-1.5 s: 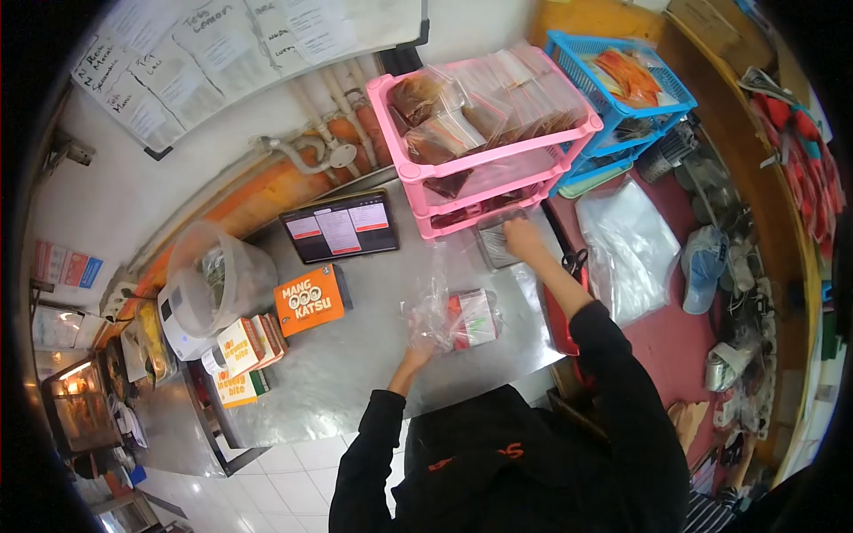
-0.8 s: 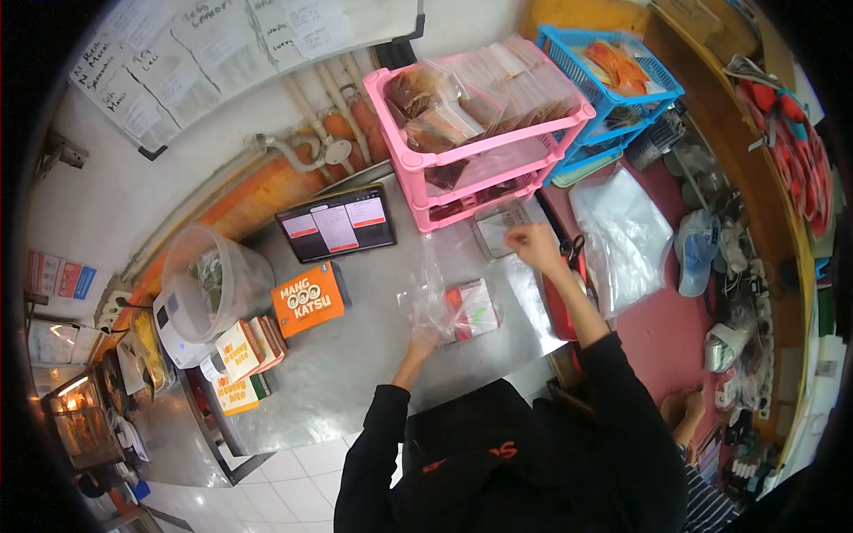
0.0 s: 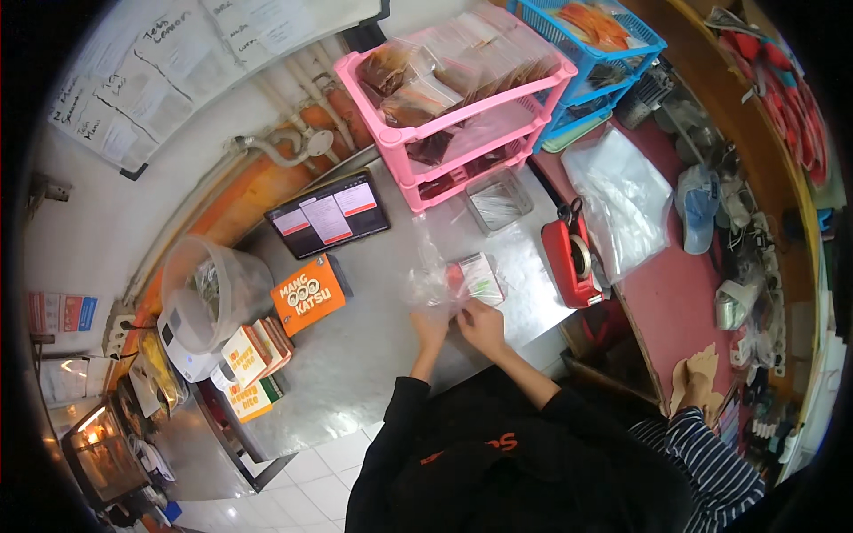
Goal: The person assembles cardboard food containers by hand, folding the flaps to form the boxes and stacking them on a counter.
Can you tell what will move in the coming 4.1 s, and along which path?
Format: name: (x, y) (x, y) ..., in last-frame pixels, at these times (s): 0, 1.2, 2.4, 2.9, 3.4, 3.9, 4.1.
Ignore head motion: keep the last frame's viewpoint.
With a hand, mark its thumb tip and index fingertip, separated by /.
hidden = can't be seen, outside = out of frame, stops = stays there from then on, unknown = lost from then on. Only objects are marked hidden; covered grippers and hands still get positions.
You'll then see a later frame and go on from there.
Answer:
left hand: (453, 305)/(449, 299) (449, 297)/(445, 293) (456, 294)/(453, 282) (453, 297)/(445, 280) (437, 297)/(431, 283) (434, 287)/(430, 281) (443, 284)/(437, 273)
right hand: (457, 312)/(461, 307) (460, 303)/(460, 303) (484, 302)/(475, 302) (604, 283)/(598, 285) (594, 317)/(588, 312) (592, 279)/(601, 266) (599, 302)/(611, 290)

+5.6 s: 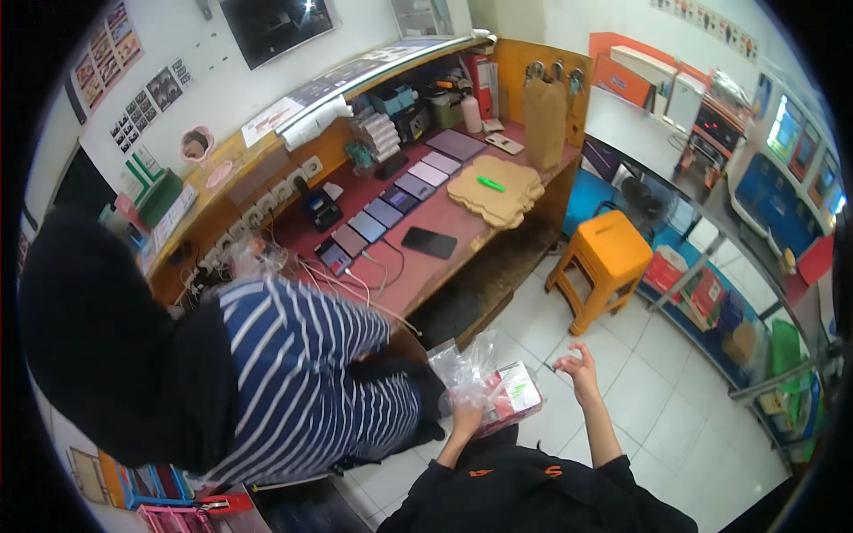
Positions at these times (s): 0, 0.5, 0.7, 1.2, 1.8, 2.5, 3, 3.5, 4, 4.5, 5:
red and white food box in clear plastic bag: (497, 394) (488, 203) (482, 186) (476, 186) (476, 186) (476, 186) (476, 186) (482, 191) (483, 188) (477, 200) (458, 184)
white paper receipt: hidden hidden hidden (334, 128) (396, 129) (495, 185) (495, 184) (495, 192) (494, 185) (492, 192) (471, 173)
left hand: (482, 396)/(478, 392) (485, 215)/(477, 209) (486, 203)/(477, 198) (334, 139)/(332, 139) (401, 134)/(386, 135) (506, 204)/(494, 206) (501, 198)/(491, 186) (504, 203)/(485, 189) (501, 202)/(483, 192) (503, 213)/(484, 197) (465, 213)/(458, 193)
right hand: (561, 362)/(569, 347) (571, 245)/(575, 235) (540, 195)/(541, 185) (528, 189)/(525, 179) (504, 154)/(503, 145) (492, 173)/(492, 146) (487, 185)/(478, 161) (500, 199)/(497, 181) (509, 184)/(508, 181) (495, 208)/(504, 199) (506, 188)/(502, 187)

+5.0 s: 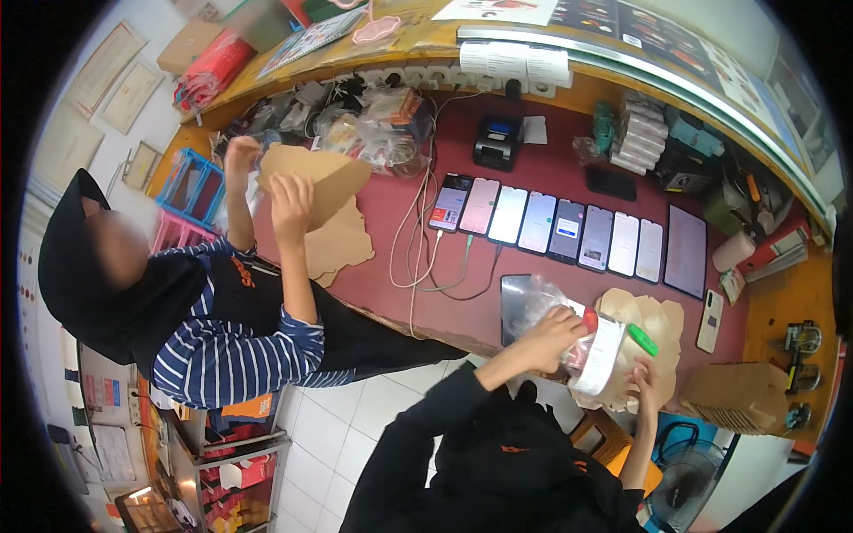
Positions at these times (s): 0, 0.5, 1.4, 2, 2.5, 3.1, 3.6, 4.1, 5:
red and white food box in clear plastic bag: (578, 341) (453, 235) (385, 188) stops
white paper receipt: (601, 354) (464, 244) (390, 195) stops
nested stack of folded cardboard boxes: (733, 397) (733, 397) (733, 397) (733, 397) (733, 397) (733, 397) (733, 397) (744, 384) (762, 368)
orange plastic stool: (621, 461) (621, 461) (621, 461) (621, 461) (611, 480) (597, 483) hidden hidden hidden
left hand: (559, 350)/(584, 328) (478, 343)/(492, 321) (530, 368)/(523, 363) outside (627, 451)/(644, 416) (589, 420)/(596, 407) outside/(583, 515) outside (591, 363)/(580, 345)
right hand: (633, 370)/(638, 358) (472, 242)/(494, 231) (434, 173)/(435, 165) (627, 388)/(621, 393) (638, 460)/(648, 457) (611, 465)/(622, 465) (617, 467)/(621, 465) (693, 387)/(731, 411) (659, 339)/(668, 317)

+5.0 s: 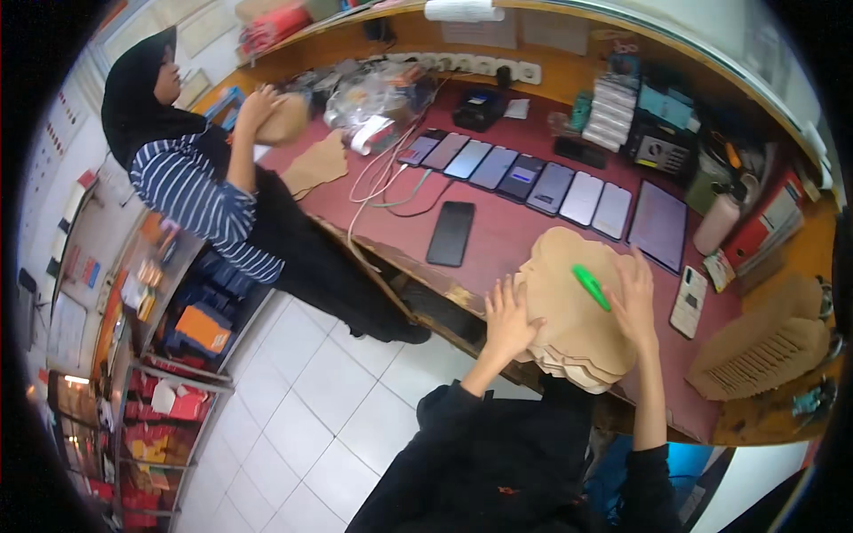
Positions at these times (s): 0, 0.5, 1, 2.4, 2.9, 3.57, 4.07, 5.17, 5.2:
green highlighter: (592, 286) (668, 314) hidden (661, 346) stops
brown cardboard box blank: (578, 300) (587, 296) (618, 294) (606, 434) (610, 373) (614, 381) (587, 353) (608, 361) (607, 362)
left hand: (532, 312)/(517, 278) (540, 303)/(521, 273) (543, 309)/(530, 278) (595, 401)/(600, 377) (603, 394)/(611, 365) (608, 405)/(616, 383) (602, 392)/(605, 376) (571, 375)/(576, 337) (574, 379)/(580, 342)
right hand: (616, 286)/(624, 252) (661, 327)/(669, 304) (628, 367)/(664, 342) (589, 420)/(591, 412) (638, 424)/(640, 412) (648, 403)/(652, 395) (642, 367)/(619, 362) (647, 358)/(652, 350) (644, 361)/(647, 354)

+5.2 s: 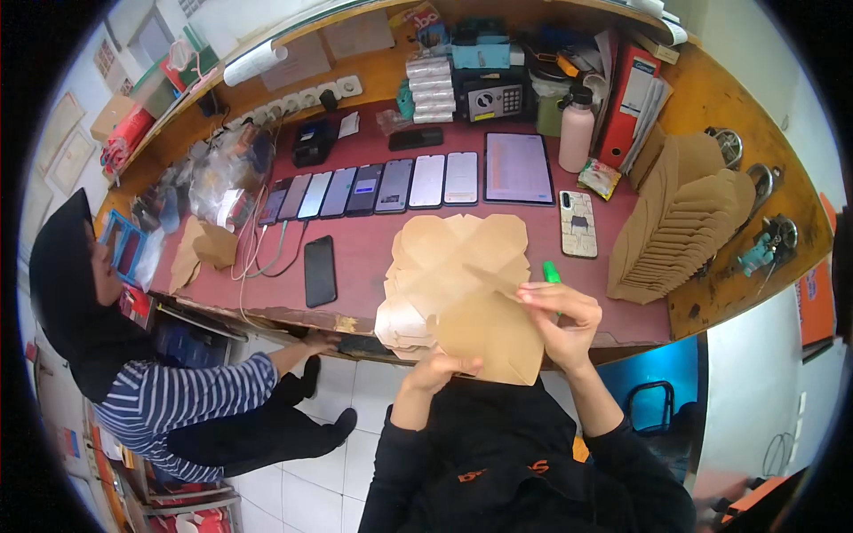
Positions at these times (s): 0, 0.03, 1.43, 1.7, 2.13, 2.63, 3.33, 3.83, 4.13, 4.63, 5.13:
brown cardboard box blank: (490, 329) (489, 330) (480, 362) (452, 331) (476, 330) (458, 324) (464, 315) (499, 339) (494, 331) (489, 351) (479, 357)
left hand: (468, 356)/(463, 316) (474, 358)/(470, 319) (480, 383)/(485, 352) (453, 378)/(454, 325) (481, 356)/(478, 341) (460, 331)/(460, 316) (476, 328)/(470, 302) (504, 357)/(504, 326) (479, 340)/(471, 310) (493, 370)/(495, 329) (506, 367)/(495, 318)
right hand: (528, 309)/(525, 300) (526, 313)/(520, 307) (502, 366)/(493, 341) (491, 414)/(467, 390) (493, 343)/(484, 323) (516, 331)/(518, 340) (529, 313)/(513, 280) (511, 328)/(508, 320) (520, 293)/(523, 286) (540, 330)/(519, 333) (551, 299)/(519, 306)

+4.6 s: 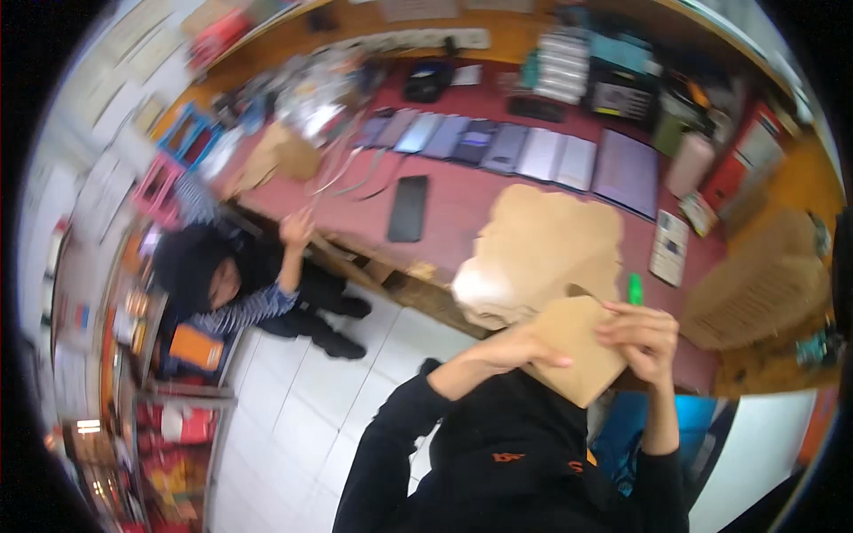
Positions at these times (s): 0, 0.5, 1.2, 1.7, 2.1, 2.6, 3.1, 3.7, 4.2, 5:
brown cardboard box blank: (578, 346) (564, 349) (639, 395) (663, 321) (574, 255) (563, 246) stops
orange plastic stool: (609, 466) (609, 466) (609, 466) (609, 466) (609, 466) (609, 466) (527, 454) (538, 464) (534, 456) (508, 470)
left hand: (562, 364)/(574, 323) (576, 365)/(582, 313) (656, 443)/(660, 431) (658, 425)/(666, 396) (551, 331)/(559, 292) (424, 366)/(429, 343) (401, 436)/(419, 426) (472, 456)/(483, 430) (462, 430)/(463, 405) (512, 509)/(529, 499)
right hand: (623, 340)/(606, 337) (645, 314)/(611, 309) (667, 343)/(663, 328) (629, 307)/(634, 289) (587, 292)/(601, 271) (605, 398)/(638, 385) (519, 489)/(551, 500) (527, 491)/(558, 490) (547, 472)/(539, 465) (520, 474)/(515, 468)

